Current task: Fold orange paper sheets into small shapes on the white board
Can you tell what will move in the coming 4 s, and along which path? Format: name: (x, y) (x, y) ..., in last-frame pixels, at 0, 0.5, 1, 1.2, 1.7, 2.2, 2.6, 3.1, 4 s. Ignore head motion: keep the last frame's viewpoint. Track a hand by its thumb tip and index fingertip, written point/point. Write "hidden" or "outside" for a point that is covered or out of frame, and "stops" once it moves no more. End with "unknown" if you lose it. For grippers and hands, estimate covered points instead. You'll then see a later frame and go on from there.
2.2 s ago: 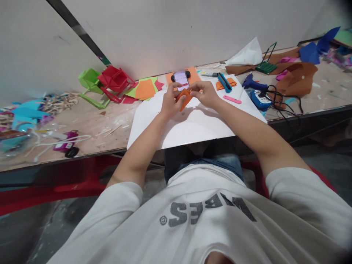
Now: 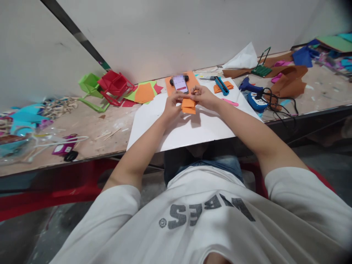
small folded orange paper: (189, 106) (186, 90) (188, 92) (189, 92) (186, 97) (186, 103) (183, 97) stops
left hand: (189, 102)/(187, 98) (185, 96)/(180, 92) unknown
right hand: (184, 97)/(192, 94) (186, 86)/(190, 86) (184, 92)/(188, 81) (186, 91)/(190, 81) (185, 95)/(188, 87) (185, 95)/(189, 94) (186, 95)/(190, 93) (186, 98)/(188, 97) (186, 99)/(192, 96)

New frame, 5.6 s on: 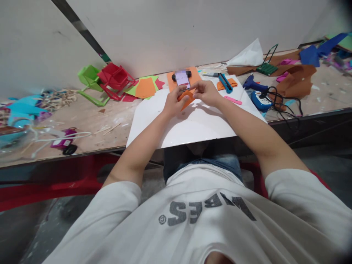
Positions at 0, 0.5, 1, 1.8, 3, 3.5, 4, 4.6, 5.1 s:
small folded orange paper: (186, 98) (188, 98) (190, 98) (191, 95) (229, 77) (225, 84) stops
blue utility knife: (225, 83) (225, 83) (225, 83) (225, 83) hidden (228, 75) (229, 78) (230, 82) (230, 82)
left hand: (191, 95)/(188, 92) (190, 97)/(185, 98) (187, 97)/(182, 99) (186, 95)/(180, 95) (227, 77)/(220, 78) (230, 80)/(221, 77) (202, 69)/(203, 71) (177, 98)/(178, 97) (178, 98)/(176, 97)
right hand: (190, 97)/(190, 91) (192, 91)/(196, 93) (192, 89)/(201, 95) (193, 90)/(198, 96) unknown

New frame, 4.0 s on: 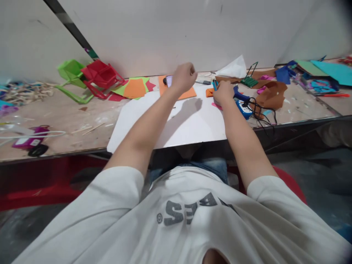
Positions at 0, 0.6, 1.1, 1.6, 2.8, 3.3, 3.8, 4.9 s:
large orange paper sheet: (186, 92) (186, 92) (186, 92) (186, 92) (170, 95) (169, 95) (168, 101) (165, 115)
left hand: (193, 77)/(193, 78) (168, 102)/(169, 101) (169, 102)/(167, 100) unknown

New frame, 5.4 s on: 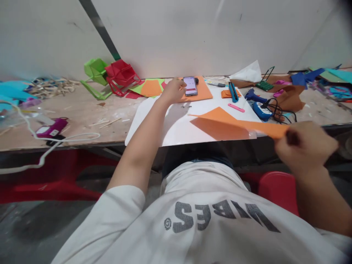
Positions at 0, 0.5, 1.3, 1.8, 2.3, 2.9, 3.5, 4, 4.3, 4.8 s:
large orange paper sheet: (231, 125) (259, 131) (245, 132) (241, 135) (245, 140) (203, 131) (200, 125) (193, 124) (193, 124) (192, 128)
left hand: (184, 89)/(186, 87) (190, 133)/(191, 120) (192, 137)/(191, 121) (209, 140)/(210, 135) (217, 135)/(224, 138) (183, 143)/(191, 142) (188, 145)/(193, 143) (188, 141)/(194, 138) (186, 136)/(188, 140) (198, 116)/(199, 111)
right hand: (273, 129)/(280, 134) (299, 128)/(296, 131) (270, 133)/(275, 131) (262, 143)/(273, 143) (271, 148)/(274, 146) (224, 116)/(224, 111) (223, 118)/(229, 103) (213, 120)/(207, 121) (205, 129)/(203, 133) (201, 133)/(201, 135)

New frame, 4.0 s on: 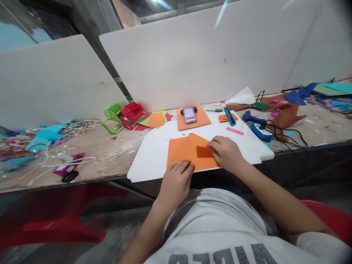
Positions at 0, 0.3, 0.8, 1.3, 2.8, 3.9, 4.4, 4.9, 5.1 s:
left hand: (189, 171)/(195, 166) (186, 166)/(189, 169) (198, 143)/(199, 137) (196, 145)/(199, 141) (197, 147)/(200, 141) (195, 145)/(197, 140) (192, 145)/(198, 140) (198, 150)/(199, 142) (198, 150)/(199, 142)
right hand: (212, 146)/(206, 147) (205, 156)/(204, 161) (202, 161)/(202, 162) (211, 155)/(207, 145) (212, 157)/(209, 147) (211, 155)/(207, 145) (216, 152)/(216, 148) stops

